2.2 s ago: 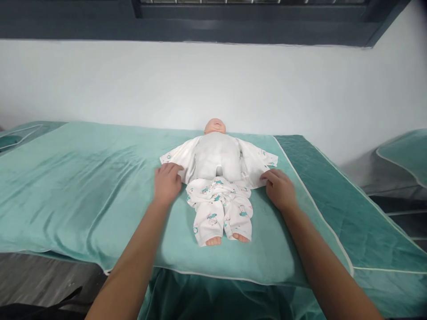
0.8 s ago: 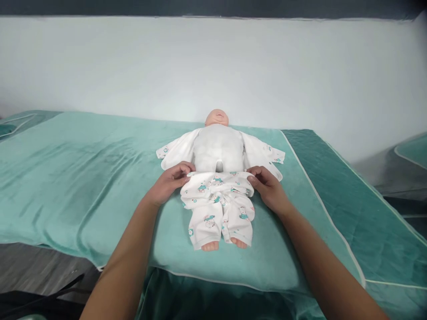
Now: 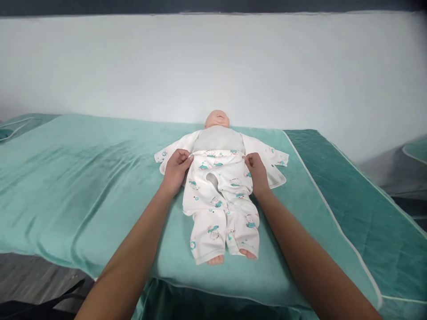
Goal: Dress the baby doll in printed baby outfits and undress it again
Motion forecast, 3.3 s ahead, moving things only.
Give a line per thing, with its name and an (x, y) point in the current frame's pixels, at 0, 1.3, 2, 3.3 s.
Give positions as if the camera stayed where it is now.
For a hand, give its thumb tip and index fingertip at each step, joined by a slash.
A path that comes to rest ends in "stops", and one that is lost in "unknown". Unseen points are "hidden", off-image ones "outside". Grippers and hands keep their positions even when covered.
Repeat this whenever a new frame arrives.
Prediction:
white printed baby pants: (220, 203) (220, 194) stops
left hand: (194, 157)/(189, 159) (202, 137)/(199, 142) (202, 148)/(198, 154) (203, 145)/(204, 151)
right hand: (243, 157)/(247, 163) (229, 138)/(234, 145) (241, 157)/(241, 152) (231, 158)/(231, 155)

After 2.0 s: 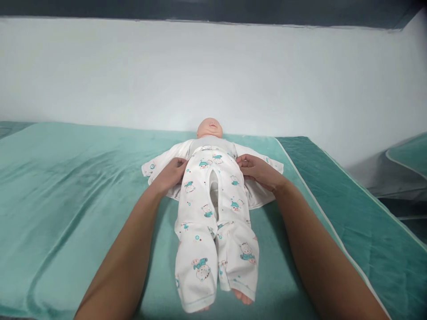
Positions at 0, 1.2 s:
right hand: (236, 171)/(236, 165) (226, 172)/(225, 168)

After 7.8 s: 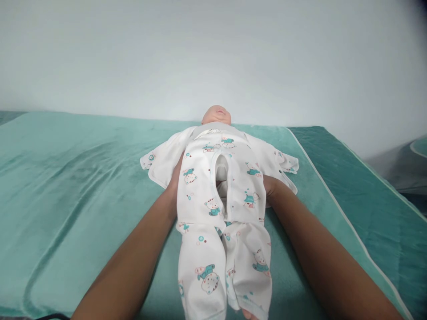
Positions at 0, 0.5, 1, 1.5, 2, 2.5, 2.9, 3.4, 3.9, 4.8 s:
white printed baby pants: hidden hidden (222, 216) (221, 217) (221, 215) (217, 207) (216, 200) (218, 199) (217, 200) (221, 197)

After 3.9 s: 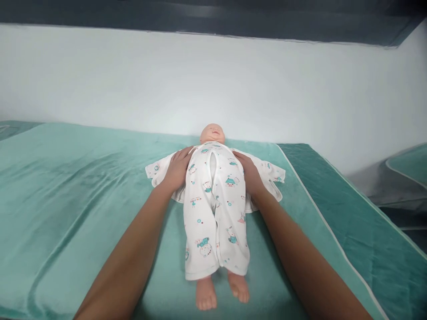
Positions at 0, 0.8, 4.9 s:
left hand: (195, 165)/(200, 151) (201, 173)/(202, 171) (199, 168)/(203, 166)
right hand: (232, 169)/(228, 157) (233, 175)/(230, 172) (233, 166)/(234, 171)

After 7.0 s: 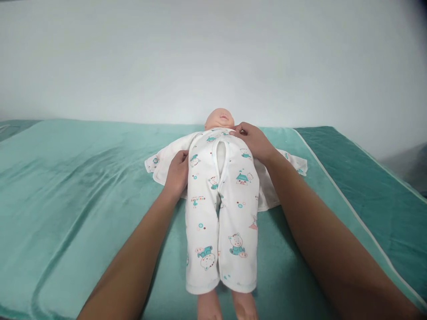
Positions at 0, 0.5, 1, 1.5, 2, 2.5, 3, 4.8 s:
white printed baby pants: (222, 201) (222, 199) (223, 205) (229, 224) (225, 220) (227, 256) (234, 295) (223, 229)
left hand: (196, 156)/(197, 156) (193, 159)/(197, 151) (192, 190)/(198, 186) (194, 297)/(194, 279) (187, 297)/(185, 290) (160, 292)/(163, 292) (192, 212)/(198, 192) (166, 188)/(171, 187)
right hand: (231, 134)/(238, 139) (242, 141)/(233, 135) (253, 189)/(251, 168) (235, 313)/(229, 294) (221, 291)/(211, 293) (267, 313)/(253, 294) outside (281, 220)/(272, 215)

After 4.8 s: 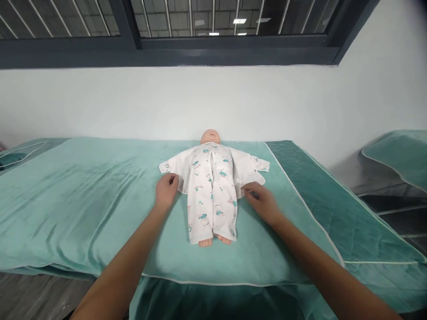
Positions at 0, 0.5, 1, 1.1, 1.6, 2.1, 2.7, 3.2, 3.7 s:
white printed baby shirt: (240, 166) (236, 165) (220, 163) (218, 169) (215, 170) (211, 172) stops
left hand: (176, 178)/(178, 179) (170, 174)/(168, 177) (187, 151)/(185, 158) (209, 155)/(203, 162) (210, 141)/(216, 140) (207, 142)/(209, 142) (209, 138)/(208, 140) (211, 139)/(209, 141) (209, 142)/(209, 140)

